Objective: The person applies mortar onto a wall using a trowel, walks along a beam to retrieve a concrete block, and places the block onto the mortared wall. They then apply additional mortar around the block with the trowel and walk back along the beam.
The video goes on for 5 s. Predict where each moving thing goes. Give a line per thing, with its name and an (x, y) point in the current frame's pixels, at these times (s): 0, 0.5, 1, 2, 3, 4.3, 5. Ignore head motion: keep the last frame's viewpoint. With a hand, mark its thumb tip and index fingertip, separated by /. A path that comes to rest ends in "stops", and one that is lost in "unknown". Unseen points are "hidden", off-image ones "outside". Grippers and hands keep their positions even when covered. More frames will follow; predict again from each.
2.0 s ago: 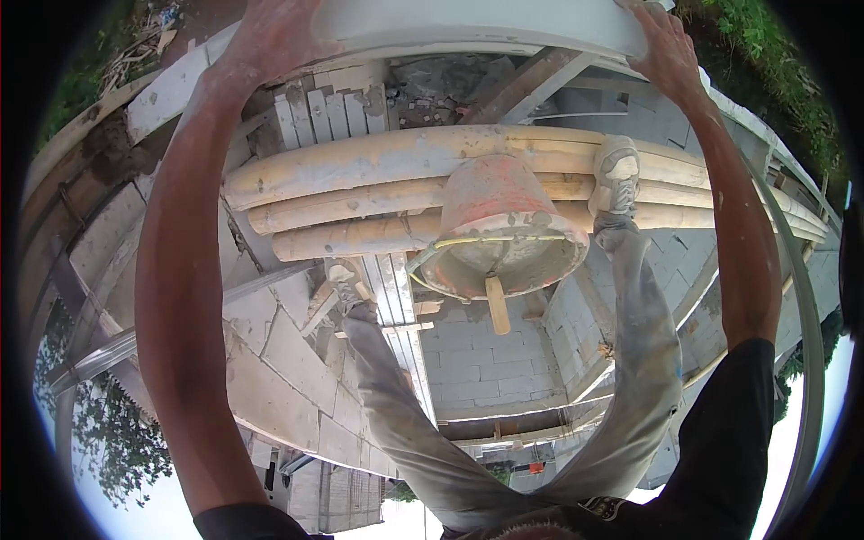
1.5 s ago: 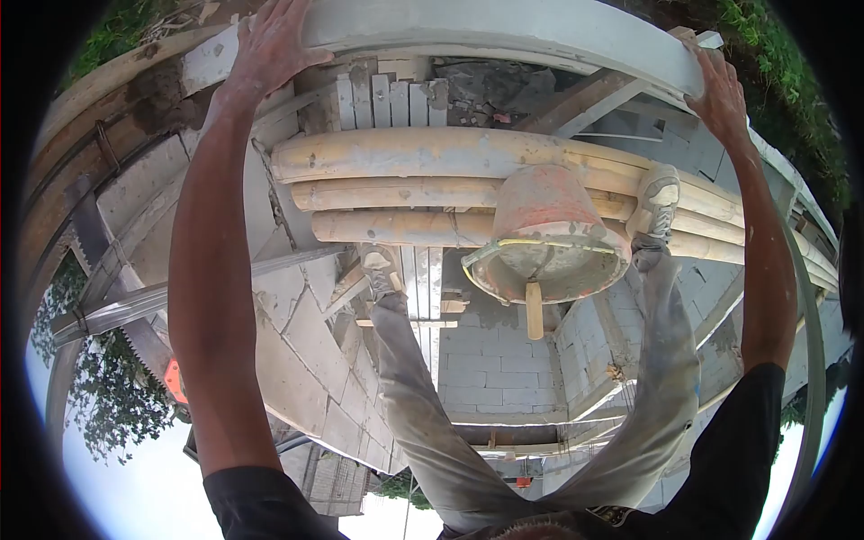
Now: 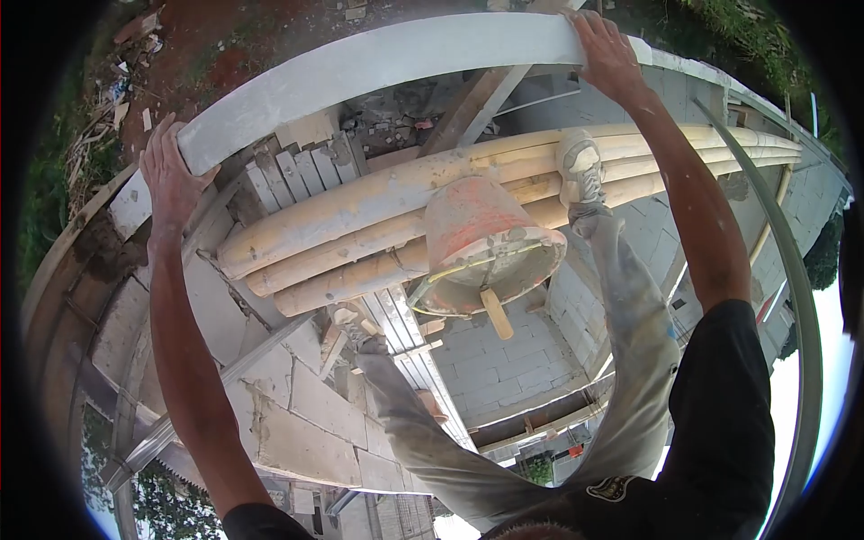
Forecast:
left hand: (206, 160)/(181, 116) (203, 168)/(184, 119) (201, 167)/(184, 118) (211, 170)/(185, 119) (215, 167)/(187, 120) (194, 195)/(135, 163) (407, 439)/(394, 430)
right hand: (580, 57)/(571, 8) (586, 61)/(566, 14) (586, 65)/(566, 16) (661, 10)/(636, 12) outside (600, 125)/(619, 74) (579, 346)/(580, 321)

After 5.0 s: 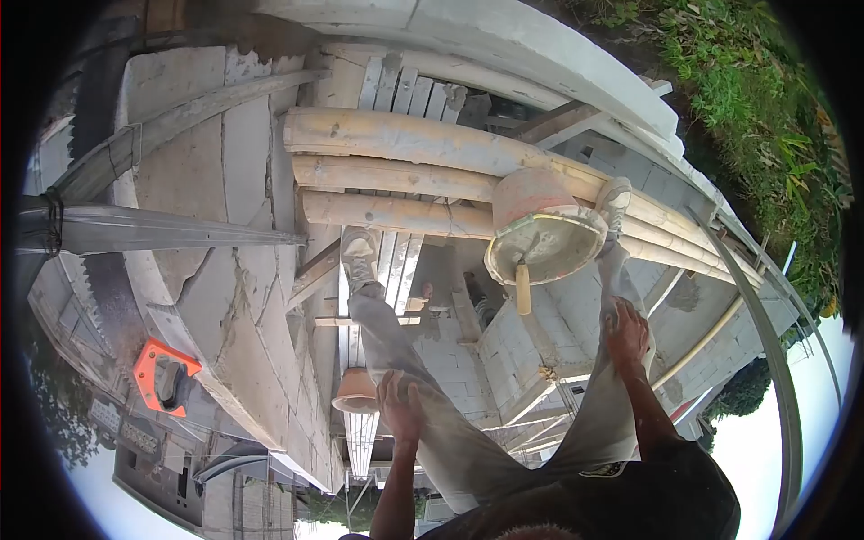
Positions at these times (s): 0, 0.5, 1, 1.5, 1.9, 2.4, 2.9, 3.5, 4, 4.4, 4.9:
wooden-handled trowel: (522, 266) (522, 266) (545, 277) (540, 278) (540, 275) (561, 248) outside outside (521, 28) (604, 288) (540, 263)
right hand: (608, 319)/(614, 297) (525, 301)/(547, 286) (538, 302)/(557, 292) (534, 296)/(551, 285) (536, 306)/(549, 293) (549, 290)/(563, 276) (374, 9)/outside (476, 35)/(476, 11) (543, 83)/(552, 54) (612, 320)/(627, 307) (537, 286)/(551, 269)

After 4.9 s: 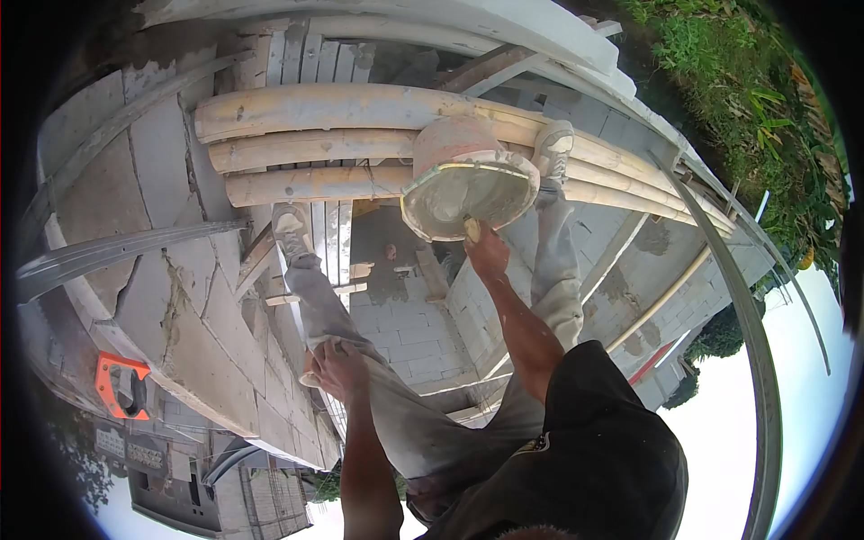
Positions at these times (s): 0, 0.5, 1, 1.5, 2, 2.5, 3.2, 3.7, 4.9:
wooden-handled trowel: (468, 216) (487, 229) (465, 193) outside (541, 2) outside (577, 89) (503, 214) (288, 37)
right hand: (469, 241)/(483, 221) (500, 259)/(512, 243) (486, 229)/(498, 200) outside (552, 57)/(560, 30) (506, 29)/outside (573, 148)/(588, 129) (505, 247)/(517, 229) (333, 90)/(352, 51)

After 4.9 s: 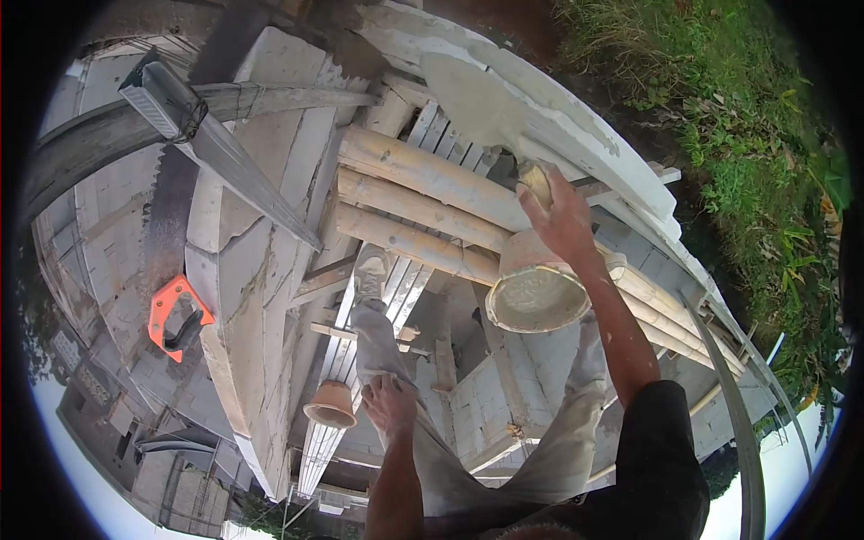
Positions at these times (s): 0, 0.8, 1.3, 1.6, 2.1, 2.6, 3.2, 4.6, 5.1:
wooden-handled trowel: (502, 136) (563, 81) (495, 47) (547, 94) (630, 153) (611, 338) (526, 323) (625, 161) (606, 142)
right hand: (523, 190)/(536, 168) (578, 135)/(583, 109) (524, 92)/(522, 64) (567, 135)/(570, 109) (635, 191)/(643, 172) (595, 374)/(610, 361) (522, 342)/(532, 334) (628, 191)/(638, 175) (610, 178)/(620, 159)

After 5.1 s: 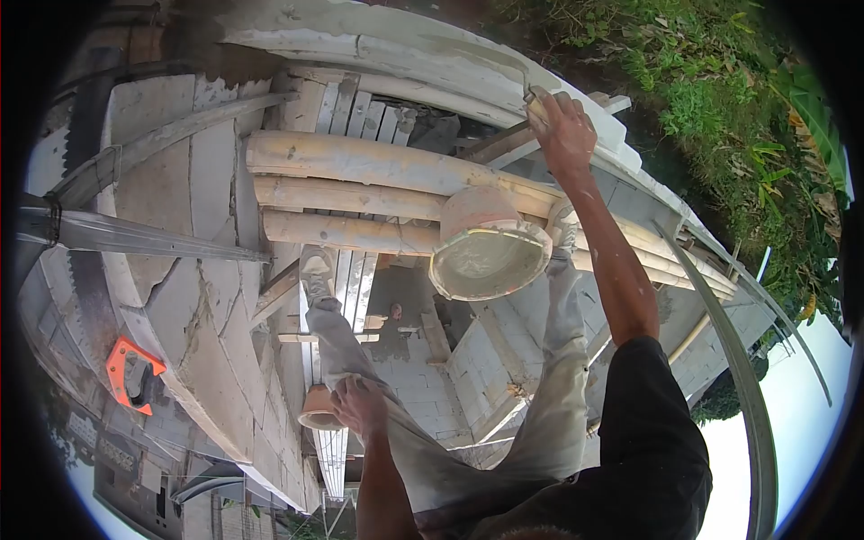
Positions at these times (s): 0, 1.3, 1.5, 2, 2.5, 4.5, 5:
wooden-handled trowel: (517, 74) (496, 48) (504, 53) (495, 70) (347, 21) (411, 464) hidden
left hand: (363, 378)/(353, 376) (354, 383)/(344, 380) (355, 382)/(344, 379) (353, 382)/(346, 379) (356, 385)/(346, 380) (338, 476)/(330, 449) (297, 495)/(296, 470)
right hand: (532, 114)/(538, 90) (523, 104)/(525, 78) (520, 111)/(530, 87) (533, 111)/(529, 87) (410, 51)/(408, 23) unknown

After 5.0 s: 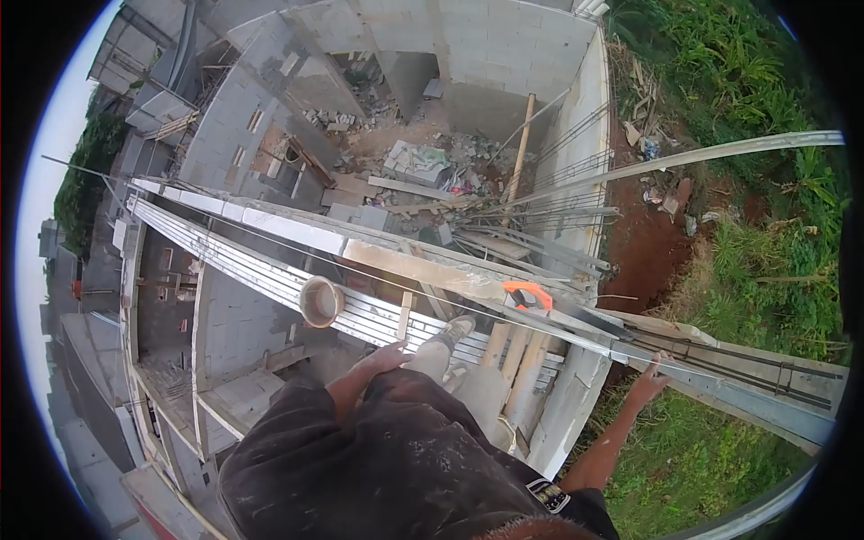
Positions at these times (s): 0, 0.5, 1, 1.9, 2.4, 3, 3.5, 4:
left hand: (412, 358)/(408, 347) (409, 405)/(407, 403) (394, 411)/(378, 409) (330, 431)/(324, 438) (213, 390)/(214, 402) (267, 400)/(272, 416) (181, 341)/(183, 353) (145, 310)/(149, 322)
right hand: (658, 355)/(668, 355) (654, 357)/(678, 357) (553, 355)/(560, 350) (352, 334)/(367, 330) (326, 292)/(340, 290) (274, 267)/(290, 265) (184, 230)/(194, 225) (196, 233)/(211, 231)

